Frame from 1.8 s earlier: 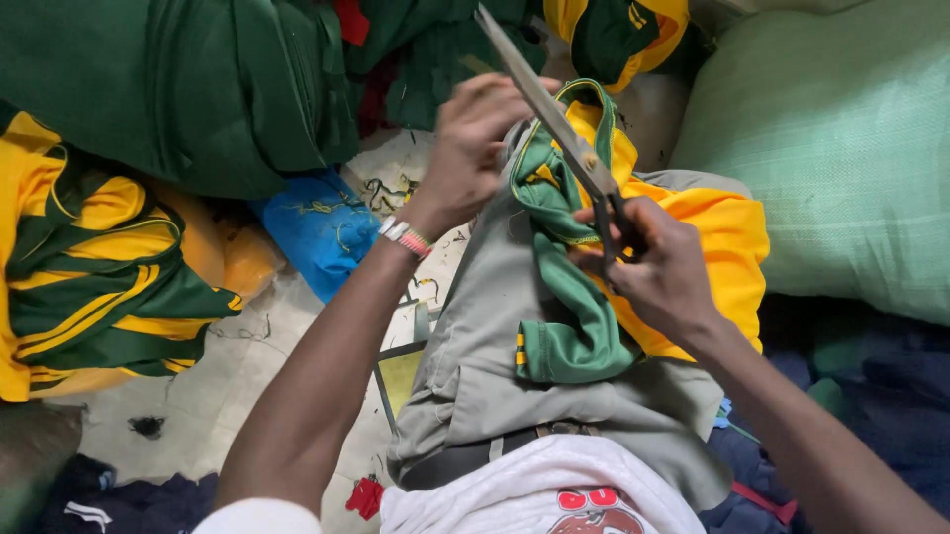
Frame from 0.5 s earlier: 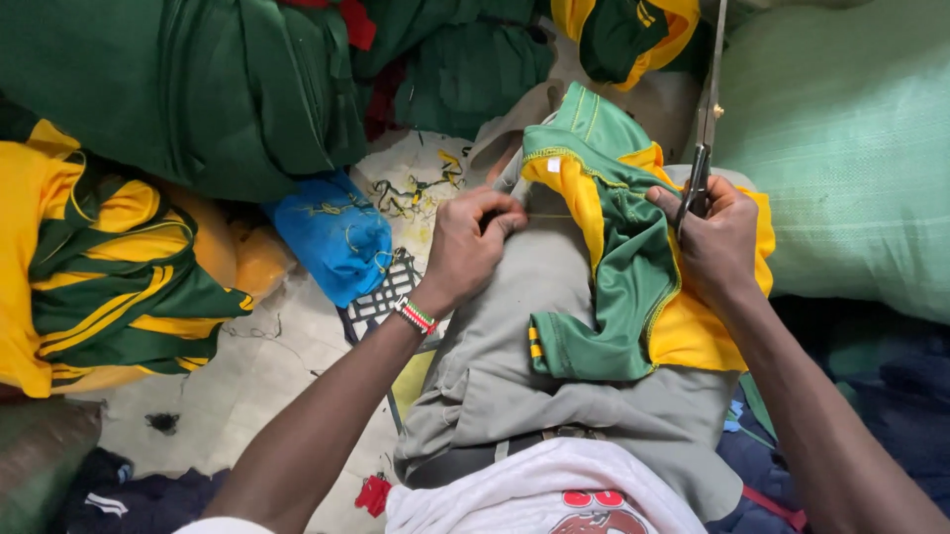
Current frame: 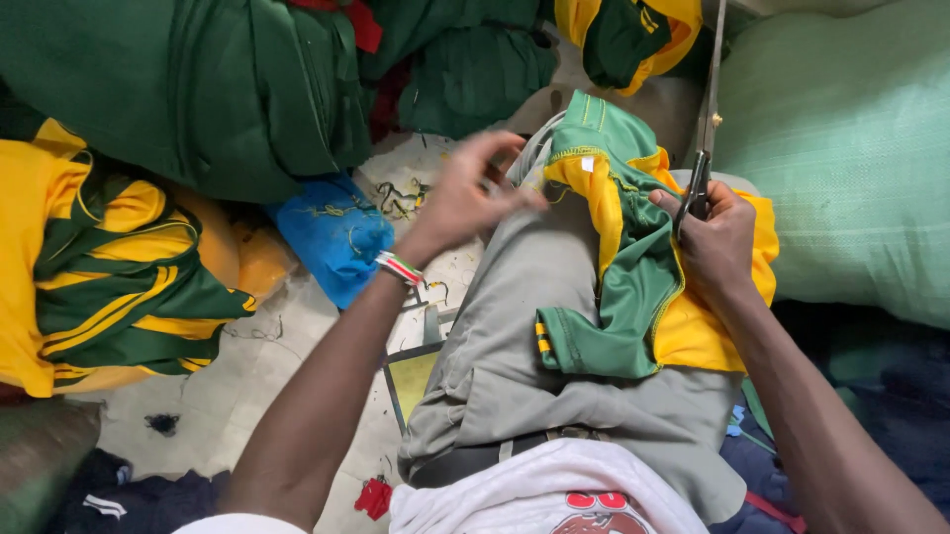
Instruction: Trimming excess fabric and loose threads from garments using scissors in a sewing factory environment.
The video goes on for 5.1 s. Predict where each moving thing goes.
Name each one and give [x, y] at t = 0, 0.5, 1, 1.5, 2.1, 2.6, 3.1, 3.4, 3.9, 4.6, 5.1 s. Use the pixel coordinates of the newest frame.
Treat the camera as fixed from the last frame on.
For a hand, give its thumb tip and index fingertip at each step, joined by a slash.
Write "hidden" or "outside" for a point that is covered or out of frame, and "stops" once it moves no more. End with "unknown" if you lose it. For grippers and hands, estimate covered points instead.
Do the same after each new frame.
large black-handled tailor scissors: [708, 131] [841, 149] [856, 155] outside outside outside [784, 77] [684, 193] [704, 203] [687, 202] [690, 187]
green and yellow jersey: [646, 255] [683, 229] [691, 246] [773, 268] [790, 270] [789, 271] [685, 233] [650, 219] [664, 237] [668, 233] [663, 228]
left hand: [525, 199]/[521, 145] [467, 62]/[472, 62] [448, 18]/outside [708, 196]/[741, 188] [720, 190]/[781, 162] [730, 213]/[761, 197] [551, 158]/[554, 163] [507, 133]/[518, 129] [525, 132]/[535, 127] [530, 121]/[542, 121] [525, 121]/[536, 118]
right hand: [658, 198]/[678, 205] [779, 186]/[777, 188] [790, 201]/[792, 206] outside outside [946, 263]/outside [735, 167]/[789, 143] [694, 296]/[721, 291] [704, 306]/[773, 286] [717, 283]/[762, 266] [730, 261]/[766, 242]

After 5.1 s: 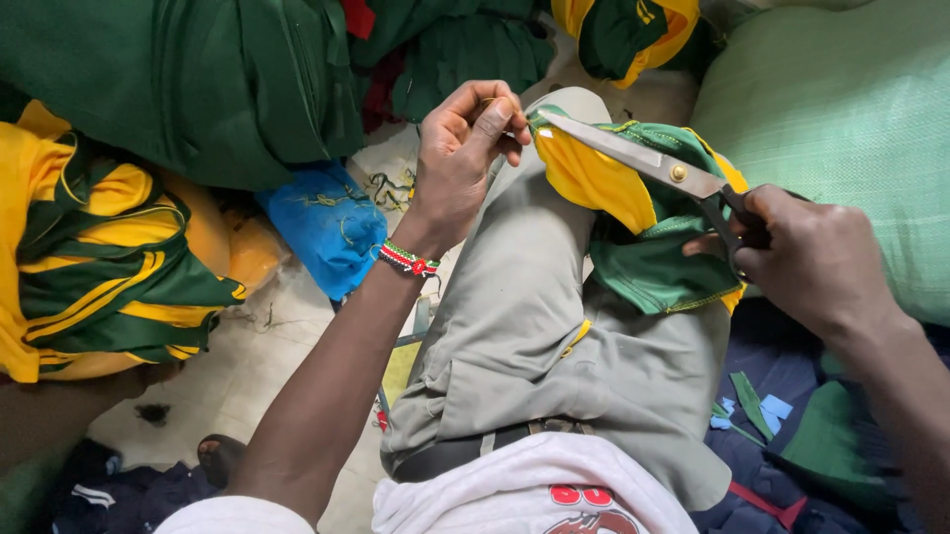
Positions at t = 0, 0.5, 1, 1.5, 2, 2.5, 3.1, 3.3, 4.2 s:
large black-handled tailor scissors: [677, 174] [680, 155] [684, 156] [678, 156] [706, 125] [708, 153] outside outside [641, 205]
green and yellow jersey: [650, 215] [648, 215] [649, 216] [647, 217] [652, 212] [650, 210] [792, 221] [734, 223] [734, 243]
left hand: [506, 107]/[517, 104] [493, 112]/[504, 109] [488, 115]/[498, 113] [489, 114]/[499, 113] [394, 89]/[398, 83] [562, 147]/[549, 125] [804, 280]/[800, 262] [745, 203]/[785, 18] [652, 185]/[658, 201]
right hand: [718, 247]/[753, 227] [727, 236]/[799, 203] [727, 244]/[803, 206] [719, 237]/[798, 204] [696, 230]/[761, 196] [681, 245]/[707, 240] [890, 162]/[925, 150] [877, 175]/[904, 170] [658, 479]/[672, 460]

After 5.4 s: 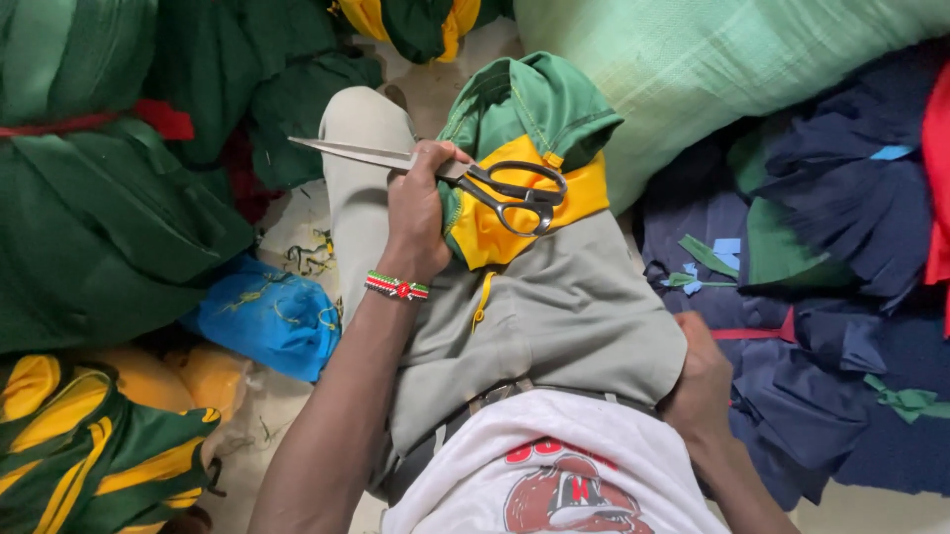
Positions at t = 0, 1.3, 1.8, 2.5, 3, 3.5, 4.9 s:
large black-handled tailor scissors: [445, 168] [434, 161] [433, 160] [437, 162] [438, 153] [449, 151] [670, 68]
green and yellow jersey: [531, 148] [497, 144] [484, 134] [485, 134] [484, 120] [500, 140] [572, 129]
left hand: [438, 151]/[455, 155] [428, 144]/[450, 159] [431, 142]/[454, 162] [434, 145]/[454, 158] [437, 134]/[461, 142] [449, 128]/[470, 142] [493, 198]/[497, 172]
right hand: [652, 357]/[653, 334] [152, 464]/[115, 453] outside outside outside [537, 188]/[514, 141] [627, 140]/[640, 144]

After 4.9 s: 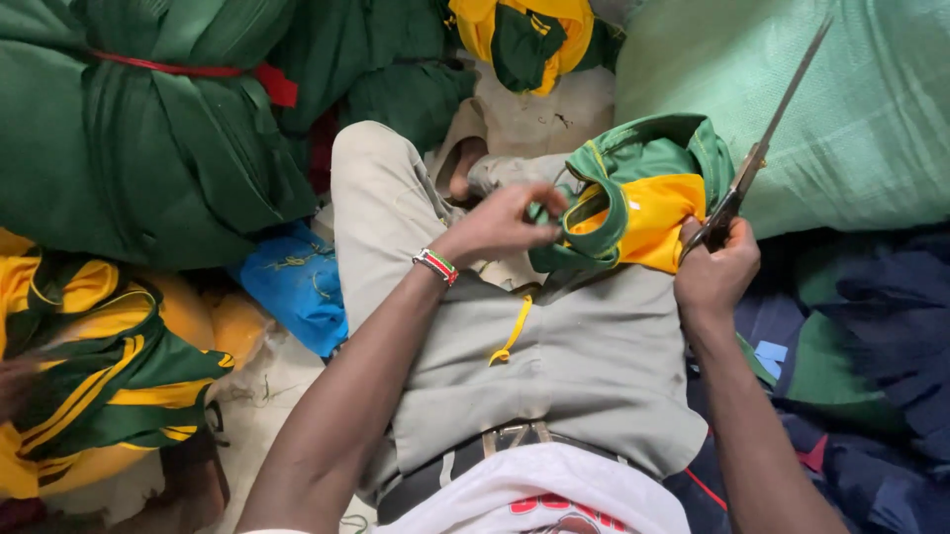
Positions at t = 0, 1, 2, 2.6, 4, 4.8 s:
large black-handled tailor scissors: [750, 166] [771, 180] [807, 9] [580, 23] [698, 53] [698, 128]
green and yellow jersey: [641, 196] [666, 216] [642, 190] [477, 150] [506, 133] [570, 182]
left hand: [553, 238]/[562, 215] [584, 231]/[604, 201] [556, 167]/[573, 163] [326, 122]/[357, 106] [366, 161]/[349, 132] [318, 157]/[310, 149]
right hand: [689, 219]/[701, 227] [715, 237]/[744, 247] [722, 107]/[751, 91] [544, 133]/[563, 114] [668, 123]/[669, 119] [859, 238]/[866, 206]

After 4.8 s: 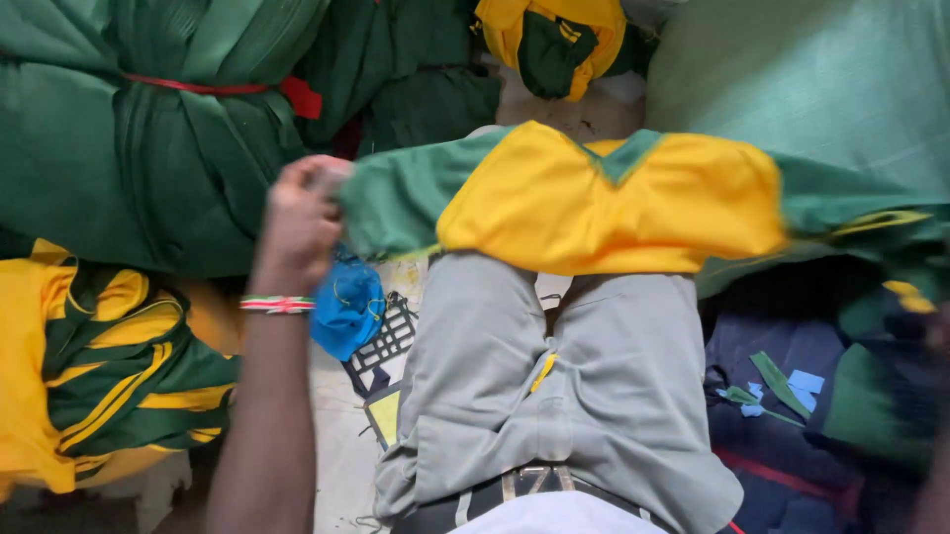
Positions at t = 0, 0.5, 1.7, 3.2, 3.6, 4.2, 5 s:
large black-handled tailor scissors: [744, 151] [740, 191] [549, 238] [553, 237] [670, 158] stops
green and yellow jersey: [601, 200] [580, 195] [536, 197] [538, 193] [568, 190] [574, 188] [574, 184]
left hand: [343, 175]/[334, 165] [427, 221]/[436, 224] [397, 215]/[408, 161] [431, 226]/[416, 161] [412, 213]/[408, 189] [289, 191]/[288, 181] [70, 402]/[66, 403]
right hand: [912, 266]/[922, 233] [706, 259]/[738, 258] [574, 315]/[612, 296] [572, 308]/[619, 294] [644, 233]/[691, 245] [641, 224]/[686, 237] [643, 221]/[686, 234]

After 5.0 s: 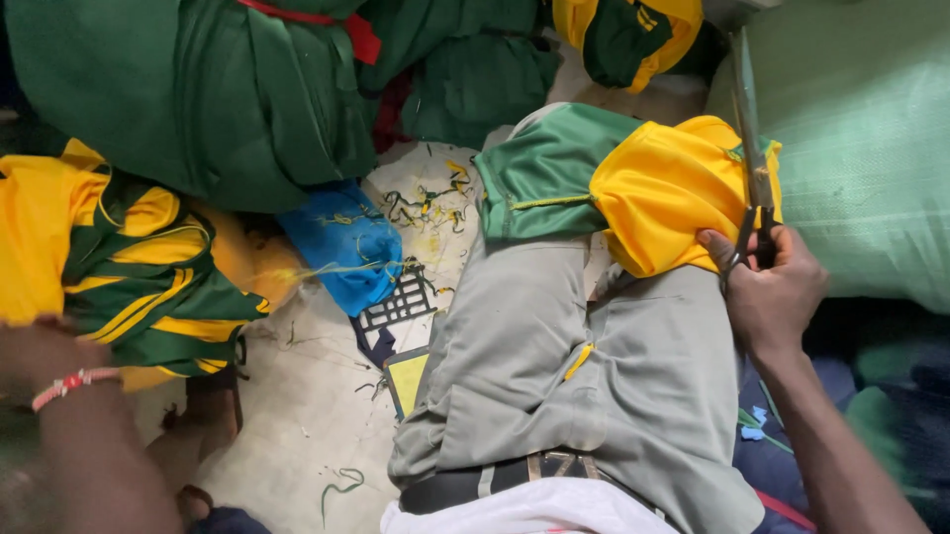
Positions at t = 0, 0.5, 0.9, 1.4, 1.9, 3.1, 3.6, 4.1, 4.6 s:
large black-handled tailor scissors: [757, 175] [756, 177] [770, 186] [768, 186] [762, 184] [763, 178] [775, 184] [764, 180] [758, 177]
green and yellow jersey: [638, 185] [636, 190] [648, 188] [643, 187] [641, 185] [638, 179] [645, 184] [654, 183] [663, 197]
left hand: [67, 312]/[63, 311] [299, 344]/[295, 330] [619, 244]/[612, 235] [305, 182]/[299, 163] [107, 342]/[58, 329] [458, 253]/[468, 250] [298, 342]/[260, 319] [557, 210]/[537, 197] [596, 298]/[600, 271]
right hand: [704, 236]/[746, 258] [708, 239]/[749, 263] [715, 245]/[761, 271] [714, 243]/[755, 268] [709, 242]/[750, 268] [711, 235]/[750, 262] [722, 239]/[757, 266] [732, 246]/[754, 263] [726, 244]/[748, 257]

